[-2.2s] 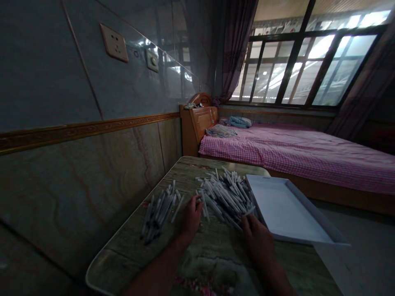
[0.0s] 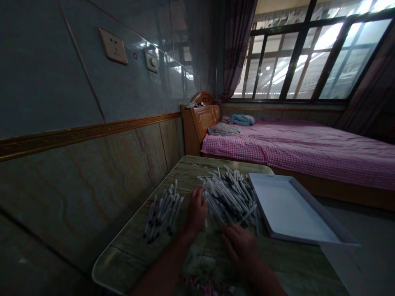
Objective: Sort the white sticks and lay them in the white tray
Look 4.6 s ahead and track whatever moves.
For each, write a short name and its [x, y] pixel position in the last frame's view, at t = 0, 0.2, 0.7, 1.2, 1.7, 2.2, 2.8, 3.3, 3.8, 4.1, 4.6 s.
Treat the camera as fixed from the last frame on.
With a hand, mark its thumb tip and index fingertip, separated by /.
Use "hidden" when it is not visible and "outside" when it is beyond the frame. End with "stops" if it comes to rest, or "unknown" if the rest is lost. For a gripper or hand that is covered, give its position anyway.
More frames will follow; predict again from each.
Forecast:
left hand: [203, 198]/[205, 187] [184, 200]/[187, 193] [183, 204]/[184, 195] [206, 200]/[204, 196] [207, 200]/[203, 197] [205, 195]/[202, 197] [205, 197]/[202, 199] stops
right hand: [223, 235]/[217, 235] [204, 260]/[198, 245] [216, 234]/[209, 229] [225, 222]/[219, 226] [229, 217]/[229, 232] [228, 218]/[229, 232] [230, 216]/[225, 224] stops

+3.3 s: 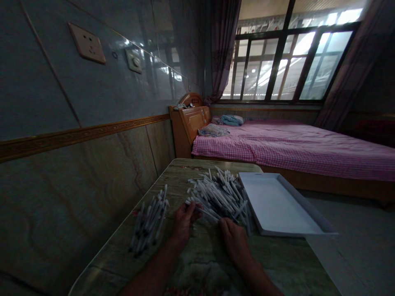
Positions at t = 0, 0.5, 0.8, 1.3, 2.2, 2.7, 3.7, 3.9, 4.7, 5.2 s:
white stick: hidden hidden hidden hidden hidden hidden hidden hidden [184, 198] [203, 213]
left hand: [196, 202]/[194, 204] [196, 203]/[195, 204] [195, 203]/[194, 204] [196, 203]/[195, 205] [196, 201]/[193, 204] [202, 204]/[199, 206] [199, 204]/[195, 199] [193, 201]/[193, 198] [181, 198]/[180, 197] [197, 210]/[200, 206]
right hand: [221, 218]/[219, 231] [222, 219]/[219, 231] [222, 219]/[219, 230] [222, 219]/[218, 230] [228, 218]/[226, 214] [221, 223]/[217, 225] [229, 220]/[222, 215] [227, 223]/[219, 213] [229, 220]/[224, 210] [215, 238]/[207, 236]

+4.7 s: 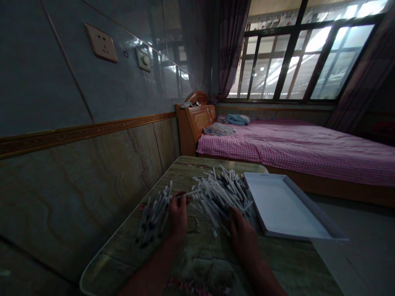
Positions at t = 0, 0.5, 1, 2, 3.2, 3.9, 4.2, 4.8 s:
white stick: [188, 194] [207, 211] hidden hidden hidden hidden hidden hidden
left hand: [186, 195]/[184, 193] [201, 207]/[204, 203] [178, 205]/[180, 200] [192, 205]/[188, 199] [204, 203]/[201, 205] stops
right hand: [232, 219]/[228, 209] [218, 235]/[211, 233] [219, 230]/[213, 230] [222, 227]/[215, 228] [223, 219]/[221, 221] [225, 219]/[223, 222] [226, 217]/[224, 224] [226, 218]/[223, 217]

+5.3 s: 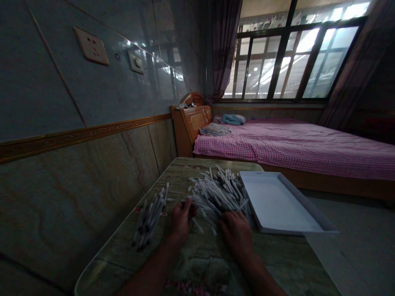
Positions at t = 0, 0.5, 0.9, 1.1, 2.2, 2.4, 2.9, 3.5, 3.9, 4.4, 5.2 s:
white stick: [204, 211] [205, 210] [183, 198] [183, 197] [174, 194] [167, 190] [167, 189] hidden hidden hidden hidden
left hand: [193, 198]/[190, 204] [199, 202]/[196, 206] [174, 192]/[175, 198] [176, 192]/[176, 198] [177, 195]/[179, 192] [170, 195]/[171, 190] [176, 203]/[173, 195] [175, 204]/[177, 198] [176, 205]/[178, 201] [182, 199]/[185, 193] [215, 224]/[220, 221]
right hand: [223, 220]/[221, 220] [220, 219]/[219, 223] [228, 215]/[227, 220] [230, 214]/[230, 221] [234, 213]/[227, 220] [224, 220]/[227, 239] [220, 227]/[216, 235] [216, 227]/[218, 239] [216, 227]/[218, 240] [217, 226]/[218, 238] [227, 216]/[223, 215]

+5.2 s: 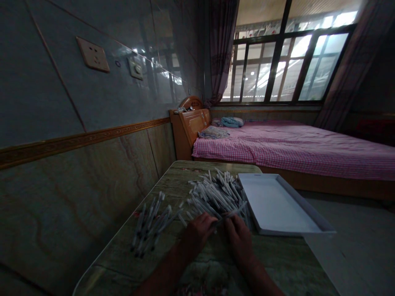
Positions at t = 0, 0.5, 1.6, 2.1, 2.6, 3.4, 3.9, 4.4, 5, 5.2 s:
white stick: [210, 218] [200, 209] [199, 211] [199, 212] [199, 211] [200, 212] [200, 211] [200, 212] [194, 206] [198, 206]
left hand: [214, 227]/[219, 225] [209, 213]/[205, 211] [210, 213]/[206, 215] [210, 214]/[205, 215] [211, 213]/[206, 214] [210, 213]/[205, 214] [210, 213]/[205, 214] [211, 213]/[205, 215] [205, 208]/[204, 214] [206, 209]/[205, 214]
right hand: [226, 219]/[222, 218] [220, 221]/[218, 231] [219, 223]/[219, 229] [220, 223]/[219, 226] [220, 222]/[218, 224] [219, 222]/[218, 223] [221, 220]/[217, 222] [220, 220]/[217, 225] [223, 225]/[218, 220] [224, 220]/[219, 216]

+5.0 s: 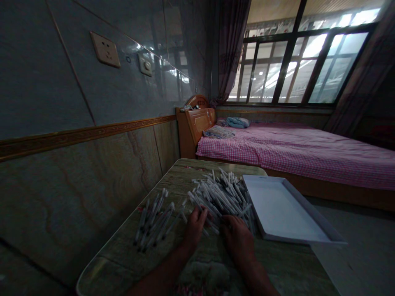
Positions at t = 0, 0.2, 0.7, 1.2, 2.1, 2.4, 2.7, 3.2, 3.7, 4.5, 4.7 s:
white stick: [197, 205] [202, 205] [199, 208] [196, 204] [204, 216] [207, 215] hidden hidden hidden hidden hidden
left hand: [209, 207]/[208, 213] [209, 209]/[208, 213] [202, 203]/[204, 205] [199, 204]/[208, 203] [193, 199]/[198, 204] [192, 197]/[196, 202] [190, 197]/[194, 194] [192, 226]/[192, 214] [179, 222]/[185, 214] [209, 212]/[207, 210] [207, 213]/[205, 212]
right hand: [226, 226]/[221, 220] [227, 221]/[222, 217] [218, 233]/[213, 230] [224, 223]/[220, 213] [212, 230]/[208, 239] [217, 231]/[214, 227] [221, 231]/[216, 221] [195, 257]/[191, 235] [202, 247]/[195, 239] [221, 223]/[220, 234] [220, 223]/[219, 231]

